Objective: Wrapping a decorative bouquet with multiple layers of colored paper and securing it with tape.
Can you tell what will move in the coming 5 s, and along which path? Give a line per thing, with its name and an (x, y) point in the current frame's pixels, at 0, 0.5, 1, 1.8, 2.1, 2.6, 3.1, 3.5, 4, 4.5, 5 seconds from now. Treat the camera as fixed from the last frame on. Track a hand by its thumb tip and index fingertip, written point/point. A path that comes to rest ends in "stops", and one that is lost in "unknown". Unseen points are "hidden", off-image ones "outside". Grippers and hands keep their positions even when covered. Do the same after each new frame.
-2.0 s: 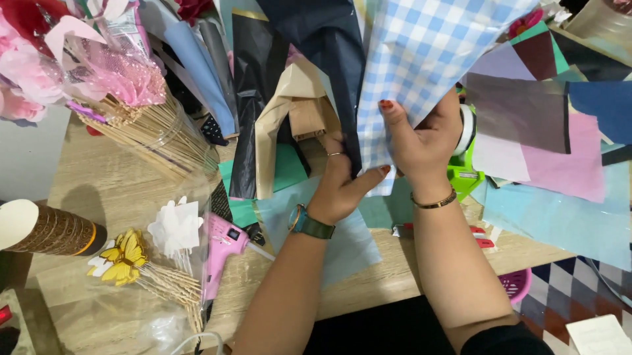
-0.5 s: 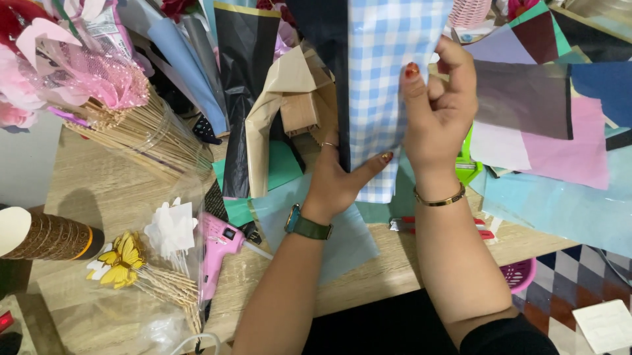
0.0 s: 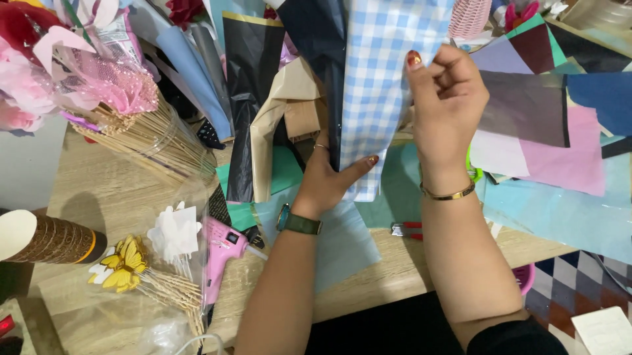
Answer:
bouquet wrapped in blue, pink and gingham paper: (363, 74) (364, 68) (327, 67) (329, 74) (329, 69) (357, 77) (442, 83) (439, 77) (440, 78) (411, 79) (357, 97)
left hand: (372, 159)/(349, 121) (370, 163)/(350, 129) (358, 145)/(335, 129) (358, 146)/(324, 115) (377, 146)/(336, 117) (387, 153)/(351, 127) (460, 158)/(417, 132) (468, 158)/(405, 133) (475, 155)/(402, 130) (436, 157)/(407, 125) (379, 177)/(358, 146)
right hand: (414, 59)/(419, 58) (418, 4)/(412, 5) (356, 137)/(367, 120) (356, 184)/(356, 112) (361, 161)/(362, 111) (350, 140)/(357, 103) (500, 136)/(497, 123) (458, 155)/(455, 155) (457, 189)/(453, 194) (489, 147)/(473, 153) (387, 159)/(396, 102)

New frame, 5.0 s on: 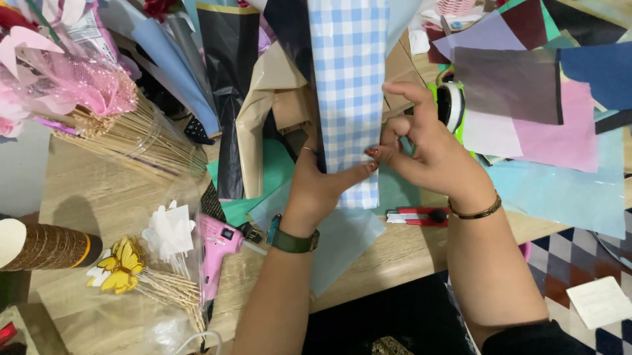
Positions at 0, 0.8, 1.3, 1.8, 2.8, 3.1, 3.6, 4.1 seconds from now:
bouquet wrapped in blue, pink and gingham paper: (346, 84) (354, 84) (366, 76) (375, 83) (394, 85) (407, 91) (402, 89) (401, 89)
left hand: (371, 166)/(350, 135) (372, 185)/(357, 146) (399, 180)/(350, 134) (407, 172)/(360, 141) (380, 154)/(371, 139) (387, 153)/(365, 146) (391, 170)/(367, 166) (387, 170)/(360, 155)
right hand: (379, 147)/(386, 88) (368, 158)/(401, 89) (368, 132)/(364, 104) (450, 146)/(450, 150) (432, 172)/(420, 179) (382, 167)/(379, 164) (374, 168)/(373, 161) (364, 158)/(368, 153)

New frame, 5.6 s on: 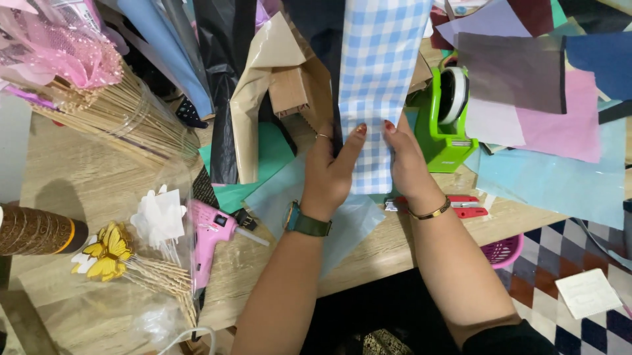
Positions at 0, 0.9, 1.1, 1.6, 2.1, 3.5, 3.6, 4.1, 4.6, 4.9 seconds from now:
bouquet wrapped in blue, pink and gingham paper: (370, 64) (314, 86) (325, 84) (351, 93) (355, 90) (360, 99) (357, 97) (399, 105) (422, 85) (411, 94)
left hand: (371, 123)/(359, 113) (359, 127)/(314, 95) (343, 135)/(312, 104) (355, 161)/(321, 101) (346, 135)/(303, 73) (383, 143)/(353, 112) (380, 138)/(352, 119) (419, 157)/(363, 128) (465, 127)/(390, 97) (450, 115)/(381, 101)
right hand: (383, 124)/(377, 96) (340, 175)/(411, 91) (366, 150)/(370, 112) (364, 164)/(384, 100) (371, 132)/(397, 81) (388, 130)/(412, 87) (370, 159)/(427, 82) (406, 175)/(452, 104) (462, 130)/(455, 133) (458, 164)/(453, 176)

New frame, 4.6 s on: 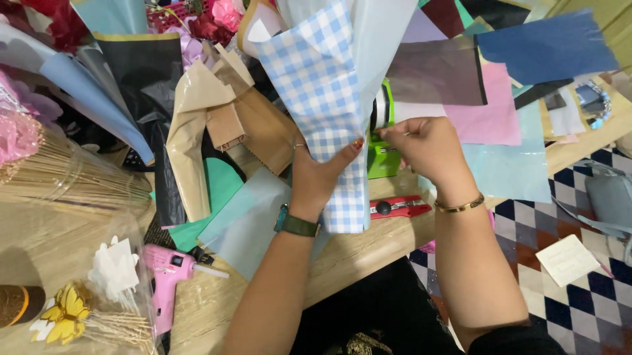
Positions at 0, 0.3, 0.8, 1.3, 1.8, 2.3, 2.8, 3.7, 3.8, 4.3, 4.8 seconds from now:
bouquet wrapped in blue, pink and gingham paper: (336, 104) (328, 113) (326, 113) (322, 122) (316, 116) (329, 125) (338, 125) (288, 139) (305, 129) (295, 140) (290, 150)
left hand: (375, 138)/(316, 117) (358, 129)/(309, 121) (349, 132)/(318, 128) (336, 145)/(328, 130) (340, 148)/(309, 119) (334, 148)/(316, 129) (305, 149)/(297, 123) (202, 129)/(206, 111) (207, 118)/(205, 104) (232, 138)/(222, 114) (211, 144)/(212, 146)
right hand: (388, 136)/(385, 139) (392, 167)/(392, 178) (383, 177)/(378, 177) (348, 176)/(350, 113) (339, 171)/(366, 103) (349, 159)/(380, 112) (335, 192)/(333, 146) (311, 214)/(325, 151) (307, 203)/(337, 131) (299, 213)/(328, 144) (307, 216)/(326, 153)

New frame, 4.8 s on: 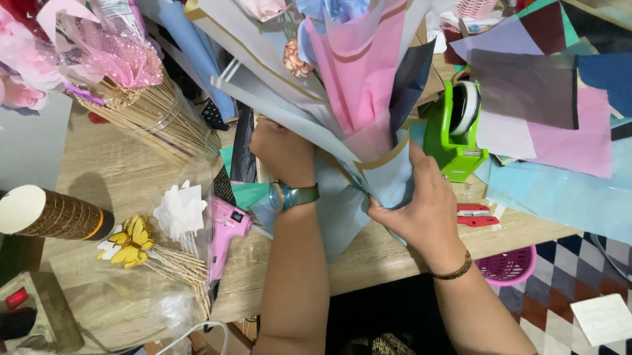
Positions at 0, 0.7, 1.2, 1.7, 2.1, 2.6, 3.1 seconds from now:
bouquet wrapped in blue, pink and gingham paper: (370, 133) (333, 102) (378, 106) (356, 86) (403, 79) (429, 74) (345, 38)
folded black and beige wrapping papers: (245, 138) (245, 138) (245, 138) (245, 138) (245, 138) (267, 84) (232, 55)
left hand: (289, 114)/(288, 116) (346, 107)/(322, 82) (394, 144)/(339, 68) (370, 122)/(305, 64) (348, 112)/(308, 58) (278, 130)/(231, 107) (265, 107)/(233, 118)
right hand: (371, 202)/(408, 142) (351, 174)/(387, 86) (402, 101)/(408, 67) (400, 132)/(399, 54) (409, 102)/(413, 82) (430, 87)/(429, 71) (345, 67)/(364, 21)

